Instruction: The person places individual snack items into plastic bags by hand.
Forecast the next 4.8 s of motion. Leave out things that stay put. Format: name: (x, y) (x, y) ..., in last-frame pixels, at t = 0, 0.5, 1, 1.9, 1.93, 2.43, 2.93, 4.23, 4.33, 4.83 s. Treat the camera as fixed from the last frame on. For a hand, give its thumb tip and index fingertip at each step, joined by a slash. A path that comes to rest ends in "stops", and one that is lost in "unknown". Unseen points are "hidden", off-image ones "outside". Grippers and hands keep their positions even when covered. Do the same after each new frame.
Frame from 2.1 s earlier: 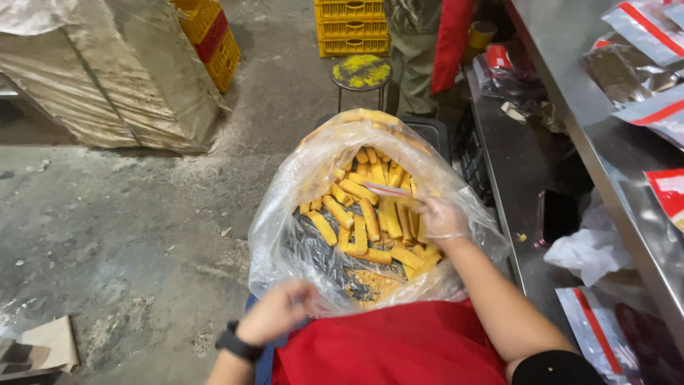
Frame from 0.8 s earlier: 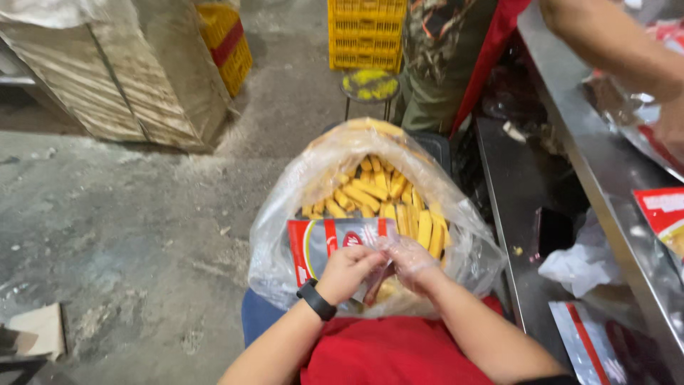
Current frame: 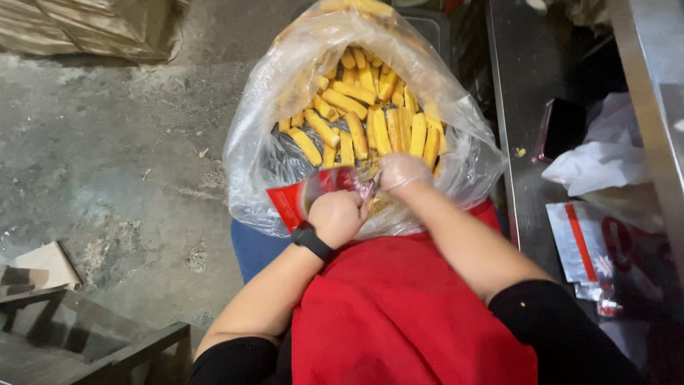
red and clear snack pouch: (321, 194) (299, 166) (339, 159) (353, 167) (354, 166) (339, 131) (246, 152) (240, 182) (242, 158) (272, 185)
large clear bag of yellow snack sticks: (361, 123) (361, 123) (361, 123) (361, 123) (361, 123) (361, 123) (361, 123) (386, 118) (388, 131) (365, 145)
left hand: (366, 204)/(356, 209) (348, 200)/(346, 202) (293, 171)/(257, 148) (283, 172)/(277, 171) (282, 171)/(277, 171) (274, 163)/(263, 143) (286, 180)/(287, 166) (289, 212)/(298, 200) (290, 200)/(298, 187) (298, 207)/(297, 193)
right hand: (376, 184)/(387, 180) (343, 207)/(350, 195) (379, 196)/(366, 171) (416, 147)/(398, 152) (419, 146)/(400, 151) (430, 115)/(391, 120) (367, 205)/(364, 197) (431, 194)/(431, 192) (421, 230)/(422, 226) (409, 208)/(418, 209)

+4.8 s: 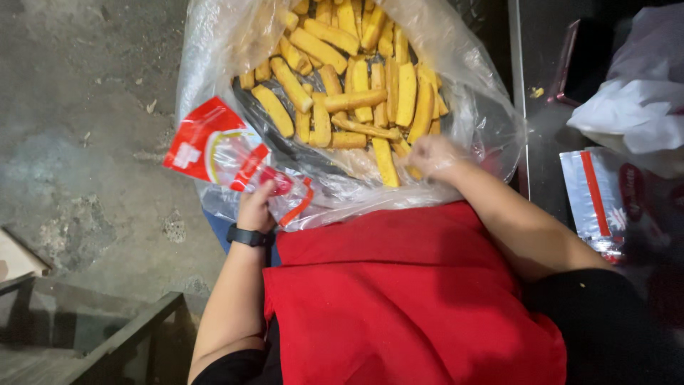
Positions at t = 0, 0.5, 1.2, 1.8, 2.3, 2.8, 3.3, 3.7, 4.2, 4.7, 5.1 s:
red and clear snack pouch: (237, 160) (236, 161) (237, 162) (236, 161) (233, 162) (236, 162) (235, 162) (237, 163) (236, 162) (219, 160) (211, 145)
handful of yellow snack sticks: hidden (405, 142) (402, 147) (396, 148) (399, 132) (352, 136) (377, 146) (372, 152) (372, 155) (368, 161) (385, 164)
left hand: (273, 182)/(270, 165) (265, 179)/(268, 167) (264, 180)/(267, 167) (262, 179)/(265, 166) (262, 181)/(264, 168) (263, 179)/(264, 165) (263, 179)/(266, 167) (262, 181)/(267, 168) (263, 179)/(267, 168) (233, 171)/(252, 157) (215, 151)/(243, 131)
right hand: (401, 166)/(410, 164) (407, 152)/(406, 144) (405, 157)/(413, 131) (386, 165)/(395, 136) (412, 158)/(415, 120) (366, 166)/(370, 139) (386, 174)/(380, 130) (364, 155)/(359, 127) (369, 154)/(366, 134) (369, 175)/(368, 158) (387, 171)/(369, 148)

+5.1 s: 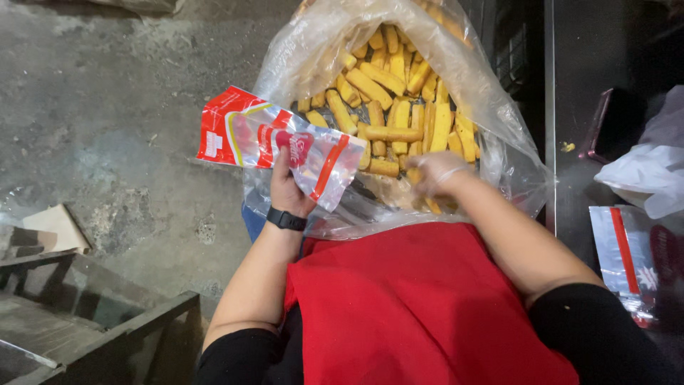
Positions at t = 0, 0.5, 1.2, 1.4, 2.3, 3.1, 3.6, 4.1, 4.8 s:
red and clear snack pouch: (280, 142) (295, 129) (302, 141) (294, 138) (297, 142) (322, 115) (323, 121) (343, 134) (348, 139)
handful of yellow snack sticks: (422, 186) (412, 148) (398, 155) (388, 169) (384, 173) (377, 161) (340, 136) (320, 131) (323, 132)
left hand: (283, 148)/(307, 136) (302, 134)/(326, 119) (282, 136)/(321, 117) (277, 138)/(314, 118) (344, 160)/(340, 143) (368, 165)/(361, 145) (352, 152)/(360, 139) (385, 182)/(390, 164) (331, 156)/(335, 131)
right hand: (424, 192)/(409, 170) (438, 133)/(428, 127) (438, 147)/(404, 153) (419, 162)/(392, 161) (396, 181)/(388, 156) (392, 196)/(387, 156) (384, 184)/(377, 168) (395, 187)/(383, 168) (402, 203)/(385, 167)

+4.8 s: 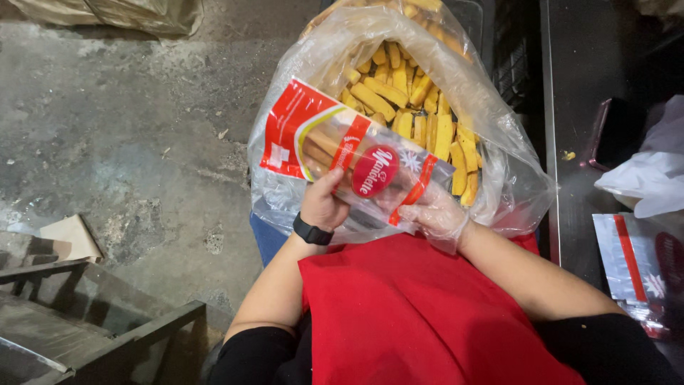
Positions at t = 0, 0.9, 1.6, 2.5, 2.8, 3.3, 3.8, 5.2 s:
red and clear snack pouch: (353, 153) (259, 166) (297, 198) (287, 191) (306, 157) (340, 159) (350, 168) (352, 166)
handful of yellow snack sticks: (329, 147) (234, 162) (278, 185) (263, 183) (277, 155) (314, 156) (324, 165) (328, 167)
small bunch of yellow snack sticks: (442, 137) (442, 137) (442, 128) (438, 146) (404, 167) (393, 183) (344, 166) (323, 163)
left hand: (336, 169)/(340, 146) (251, 173)/(262, 157) (281, 196)/(292, 185) (270, 188)/(283, 174) (282, 161)/(290, 145) (324, 176)/(328, 149) (349, 189)/(346, 165) (355, 186)/(354, 165)
right hand: (404, 214)/(387, 180) (429, 165)/(429, 149) (446, 127)/(446, 104) (440, 157)/(440, 122) (433, 165)/(430, 151) (432, 177)/(414, 166) (419, 181)/(407, 175) (387, 231)/(375, 193)

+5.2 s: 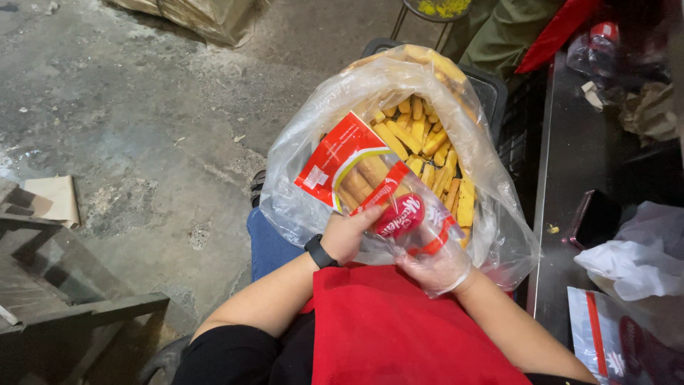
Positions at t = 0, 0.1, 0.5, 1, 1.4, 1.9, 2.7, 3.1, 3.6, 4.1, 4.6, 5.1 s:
red and clear snack pouch: (379, 189) (381, 191) (381, 193) (378, 192) (377, 193) (379, 193) (363, 190) (426, 220) (391, 239) (391, 234) (393, 239) (378, 250)
small bunch of yellow snack sticks: (376, 172) (377, 173) (378, 176) (376, 175) (371, 172) (377, 176) (362, 172) hidden hidden hidden hidden hidden
left hand: (376, 208)/(379, 189) (377, 211)/(380, 191) (376, 209)/(380, 190) (370, 207)/(375, 188) (369, 210)/(373, 185) (375, 214)/(382, 191) (342, 203)/(362, 182) (348, 217)/(312, 174) (360, 268)/(363, 236) (361, 251)/(366, 229) (363, 258)/(364, 237) (356, 239)/(359, 237)
right hand: (398, 256)/(398, 217) (398, 257)/(400, 212) (396, 260)/(392, 226) (395, 265)/(391, 227) (404, 259)/(401, 208) (394, 257)/(393, 213) (415, 245)/(411, 230) (442, 231)/(440, 220) (445, 257)/(440, 243) (422, 252)/(435, 208) (429, 248)/(444, 217) (417, 270)/(421, 267)

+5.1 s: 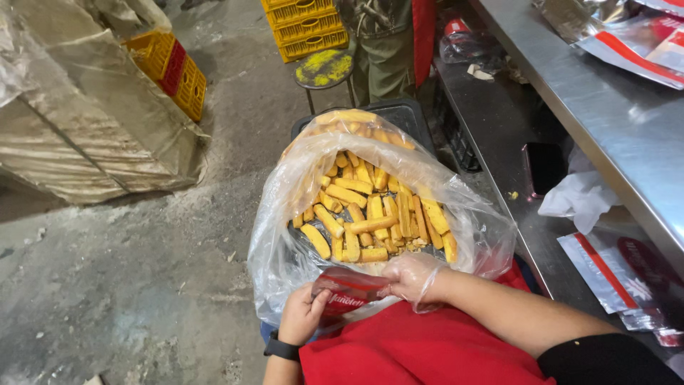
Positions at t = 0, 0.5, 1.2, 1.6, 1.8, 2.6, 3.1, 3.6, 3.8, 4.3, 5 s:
red and clear snack pouch: (348, 292) (356, 295) (361, 300) (361, 300) (361, 302) (358, 297) (327, 298) (476, 38) hidden hidden hidden
left hand: (326, 292)/(330, 289) (336, 298)/(341, 291) (342, 296)/(344, 290) (348, 297)/(346, 293) (350, 297)/(348, 294) (353, 294)/(352, 294) (293, 284)/(294, 284) (266, 291)/(255, 280) (269, 289)/(257, 278) (275, 288)/(264, 276) (267, 289)/(257, 279)
right hand: (388, 291)/(392, 286) (389, 296)/(383, 293) (388, 292)/(374, 293) (385, 296)/(368, 294) (383, 302)/(374, 298) (363, 300)/(364, 298) (359, 303)/(369, 300) (560, 16)/(540, 20) (567, 41)/(560, 30) (415, 230)/(424, 230) (521, 247)/(549, 225)

